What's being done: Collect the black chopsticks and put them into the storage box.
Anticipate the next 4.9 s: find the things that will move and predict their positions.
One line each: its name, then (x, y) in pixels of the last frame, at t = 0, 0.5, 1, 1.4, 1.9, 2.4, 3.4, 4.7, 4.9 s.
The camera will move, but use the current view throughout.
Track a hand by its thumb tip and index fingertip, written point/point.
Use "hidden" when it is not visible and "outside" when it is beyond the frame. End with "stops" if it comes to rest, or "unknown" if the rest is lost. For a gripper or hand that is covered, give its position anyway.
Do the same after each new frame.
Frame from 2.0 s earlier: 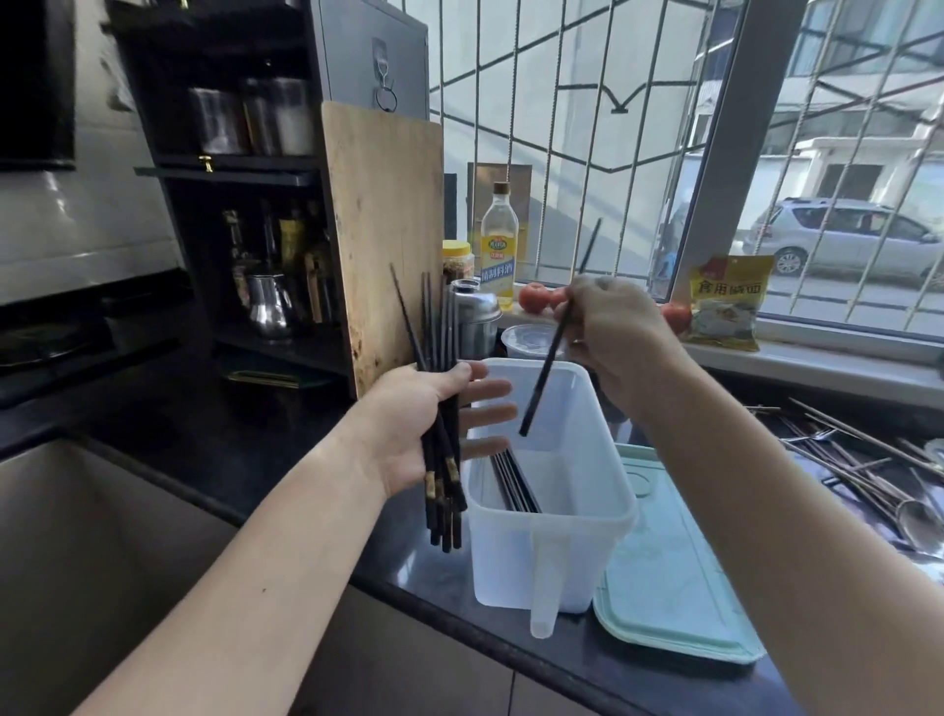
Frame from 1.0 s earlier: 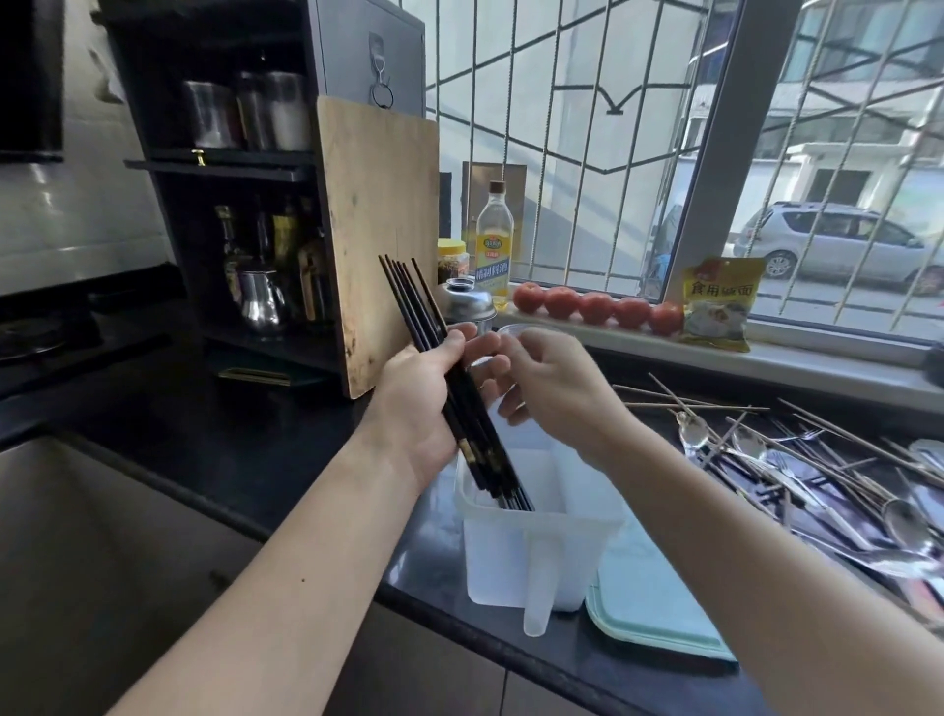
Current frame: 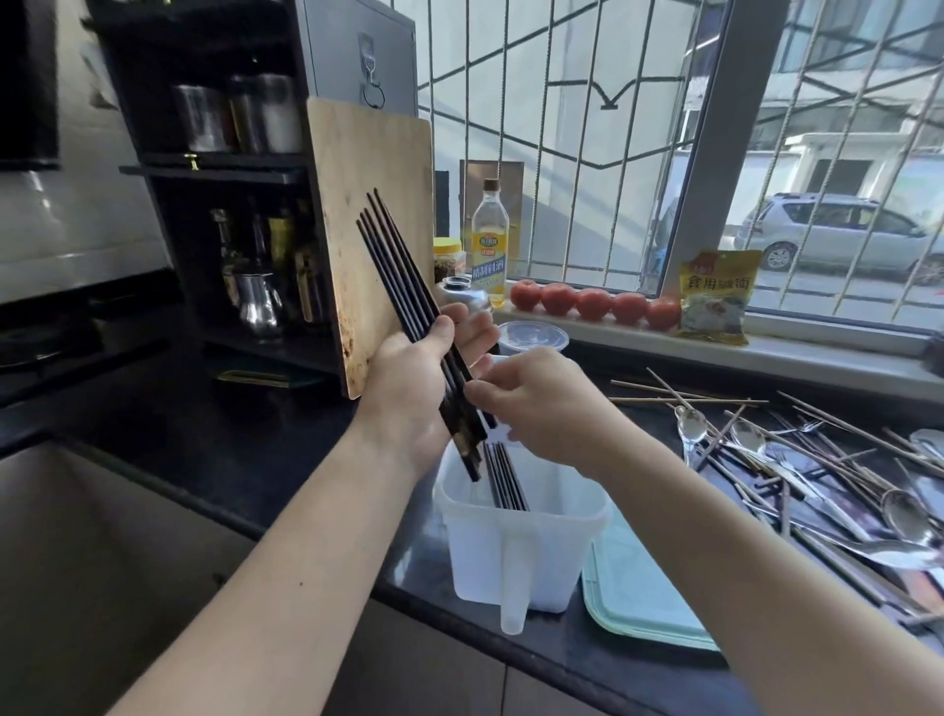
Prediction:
bundle of black chopsticks: (428, 337) (401, 405) (420, 386) (446, 387) (420, 407) (423, 387) (384, 394) (428, 412) (420, 407)
left hand: (440, 326)/(464, 315) (412, 380)/(427, 374) (431, 355)/(455, 351) (470, 357)/(494, 355) (438, 376)/(455, 367) (432, 347)/(472, 352) (392, 354)/(424, 356) (454, 387)/(448, 377) (438, 371)/(452, 372)
right hand: (465, 380)/(473, 413) (539, 460)/(553, 470) (503, 367)/(515, 395) (512, 391)/(510, 408) (542, 456)/(552, 483) (501, 370)/(502, 397) (539, 477)/(551, 492) (568, 446)/(557, 447) (548, 410)/(555, 424)

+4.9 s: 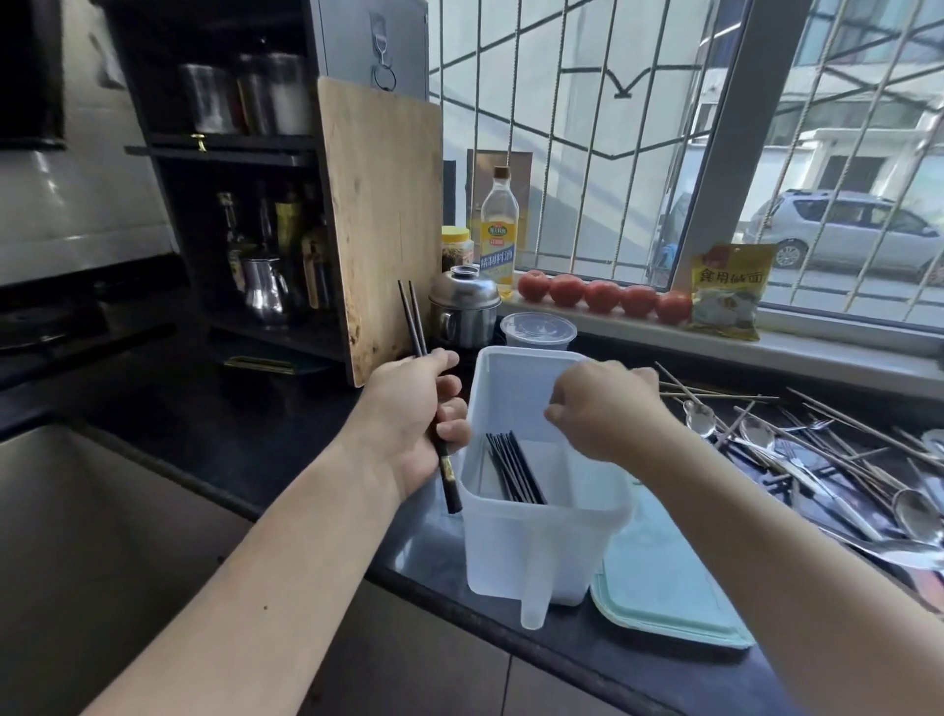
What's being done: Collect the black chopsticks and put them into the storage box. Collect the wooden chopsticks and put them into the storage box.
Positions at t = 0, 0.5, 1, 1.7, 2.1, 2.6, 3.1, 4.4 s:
bundle of black chopsticks: (429, 396) (465, 366) (428, 396) (477, 390) (565, 422) (510, 471) (506, 465) hidden
left hand: (447, 359)/(461, 361) (465, 323)/(505, 324) (434, 349)/(463, 354) (465, 358)/(483, 356) (467, 358)/(467, 343) (476, 420)/(480, 378) (477, 428)/(485, 381) (746, 592)/(746, 578)
right hand: (558, 402)/(564, 416) (487, 400)/(493, 403) (571, 394)/(575, 405) (527, 390)/(527, 414) (566, 430)/(574, 446) (525, 478)/(539, 478) (525, 472)/(512, 475) outside

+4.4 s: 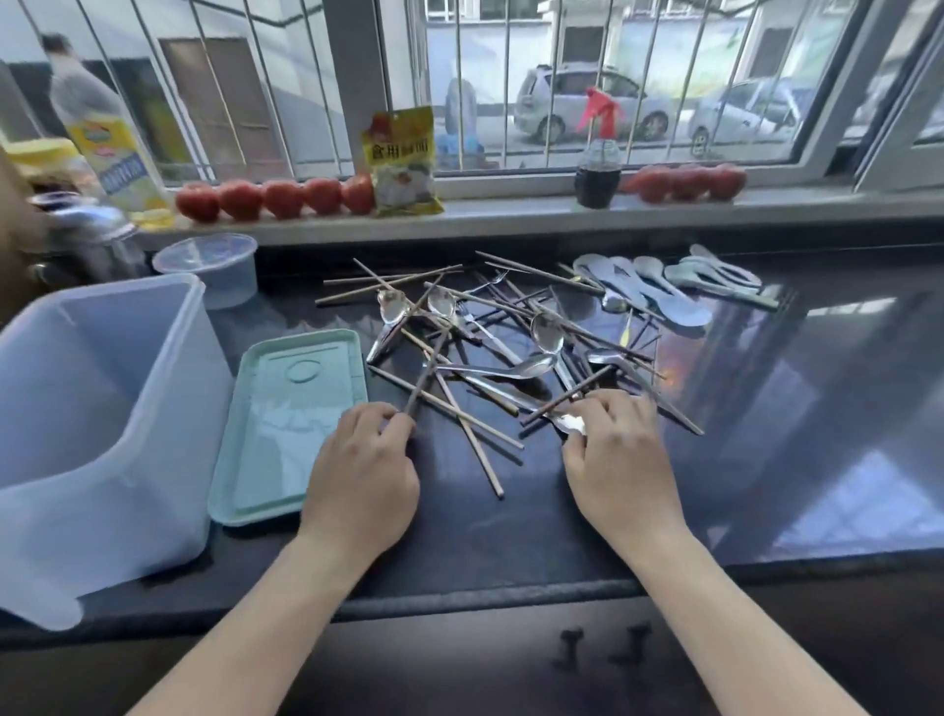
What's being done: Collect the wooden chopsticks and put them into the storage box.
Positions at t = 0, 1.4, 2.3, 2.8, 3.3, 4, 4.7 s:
single dark chopstick: hidden hidden hidden hidden (376, 275) (537, 152) (370, 169)
left hand: (394, 458)/(403, 443) (485, 317)/(484, 322) (461, 319)/(461, 339) (461, 316)/(460, 325) (458, 319)/(457, 331) (459, 314)/(458, 323) (233, 173)/(265, 176)
right hand: (583, 439)/(575, 419) (500, 272)/(514, 256) (502, 263)/(480, 259) (539, 254)/(514, 249) (456, 276)/(429, 280) (532, 162)/(530, 163) (362, 155)/(360, 162)

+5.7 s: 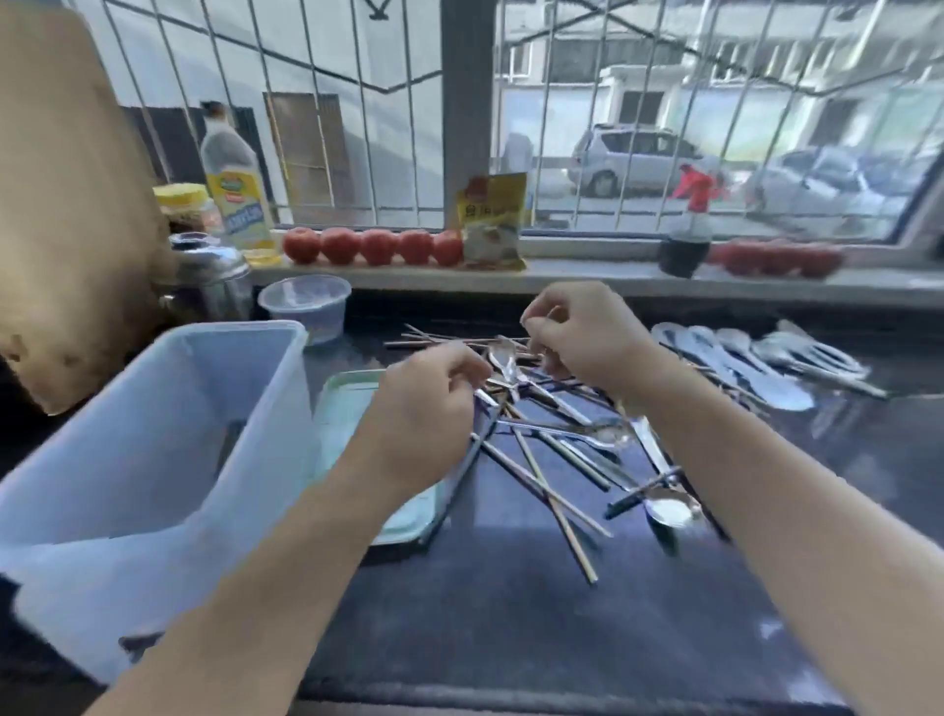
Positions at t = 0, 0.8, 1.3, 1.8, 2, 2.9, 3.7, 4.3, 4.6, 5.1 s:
gold flower-shaped spoon: (725, 409) (725, 409) (736, 390) (747, 371) (751, 363) (535, 365) (511, 362) (533, 324) (302, 225) outside
small gold spoon: (591, 368) (591, 368) (591, 368) (591, 368) (591, 368) (591, 368) (596, 348) (601, 326) (400, 292) (180, 413)
left hand: (453, 380)/(486, 381) (557, 393)/(562, 392) (574, 399)/(575, 402) (572, 403)/(578, 403) (581, 399)/(590, 400) (539, 375)/(558, 380) (520, 378)/(541, 377) (542, 349)/(568, 353) (317, 289)/(353, 263) outside/(13, 371)
right hand: (536, 323)/(529, 332) (780, 410)/(751, 391) (712, 403)/(744, 407) (749, 402)/(763, 413) (762, 381)/(768, 379) (617, 403)/(612, 400) (601, 362)/(592, 364) (659, 297)/(669, 283) (496, 218)/(476, 229) (178, 369)/(174, 358)

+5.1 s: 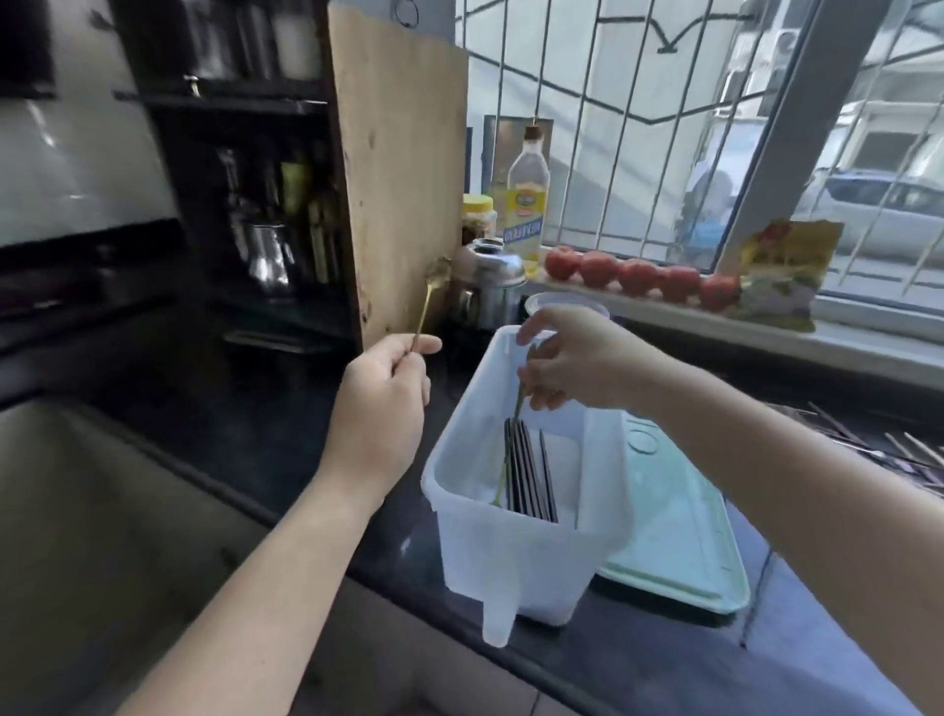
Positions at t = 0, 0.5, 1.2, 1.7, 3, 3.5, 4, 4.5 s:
gold flower-shaped spoon: (423, 317) (439, 336) (502, 353) (490, 477) hidden hidden (496, 470) (496, 470)
small gold spoon: (519, 406) (498, 454) (481, 467) stops
small white-handled fork: hidden hidden hidden hidden hidden (798, 475) (764, 456) (758, 455)
small white-handled fork: hidden hidden hidden hidden hidden hidden (877, 452) (932, 424)
left hand: (406, 354)/(441, 343) (417, 376)/(442, 357) (506, 327)/(484, 331) (461, 379)/(481, 373) (790, 545)/(779, 548) (755, 471)/(774, 520) (728, 457)/(754, 499) (721, 455)/(748, 494)
right hand: (525, 366)/(521, 355) (517, 423)/(512, 428) (512, 361)/(516, 373) (506, 472)/(510, 491) (918, 517)/(908, 513) (774, 526)/(775, 534) (890, 456)/(869, 454) (943, 412)/(931, 414)

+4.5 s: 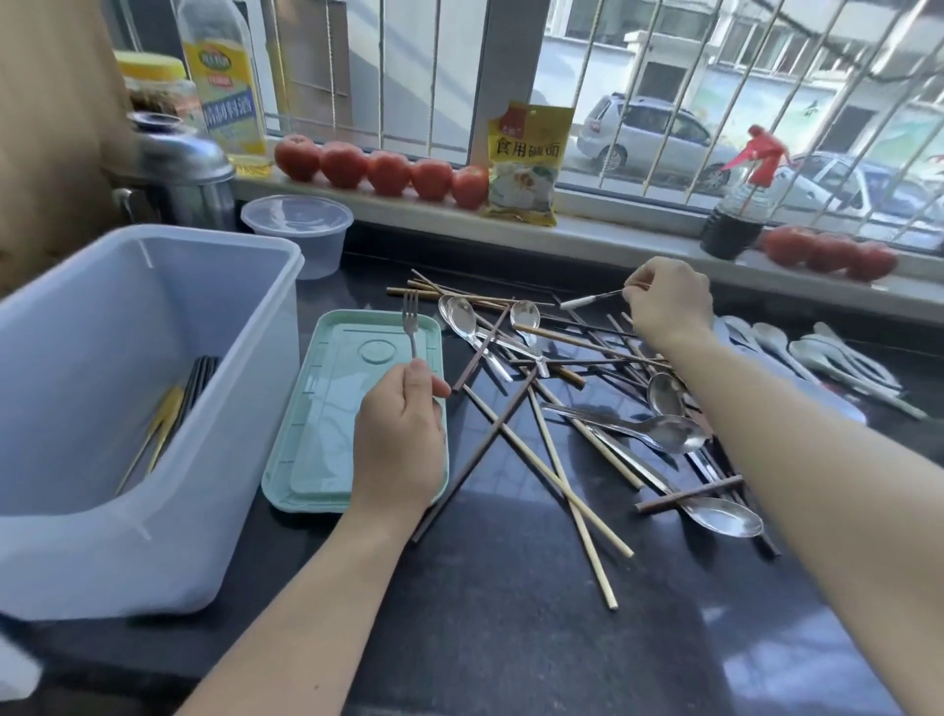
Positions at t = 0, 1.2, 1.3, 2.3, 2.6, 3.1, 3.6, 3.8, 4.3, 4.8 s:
small white-handled fork: (413, 351) outside outside outside outside (179, 410) (135, 430) hidden hidden hidden
small white-handled fork: (608, 295) (52, 341) (70, 340) (81, 439) (81, 439) (81, 439) (81, 439) hidden hidden hidden
left hand: (413, 359)/(446, 396) outside outside outside (3, 178)/(45, 212) outside/(42, 286) outside (88, 230)/(187, 205) (508, 430)/(513, 419) (481, 372)/(485, 362)
right hand: (633, 286)/(626, 289) (238, 291)/(227, 295) (243, 294)/(235, 298) (203, 256)/(195, 266) outside (239, 332)/(234, 338) (223, 239)/(203, 254) (365, 285)/(326, 287) (687, 433)/(657, 425) (626, 385)/(604, 373)

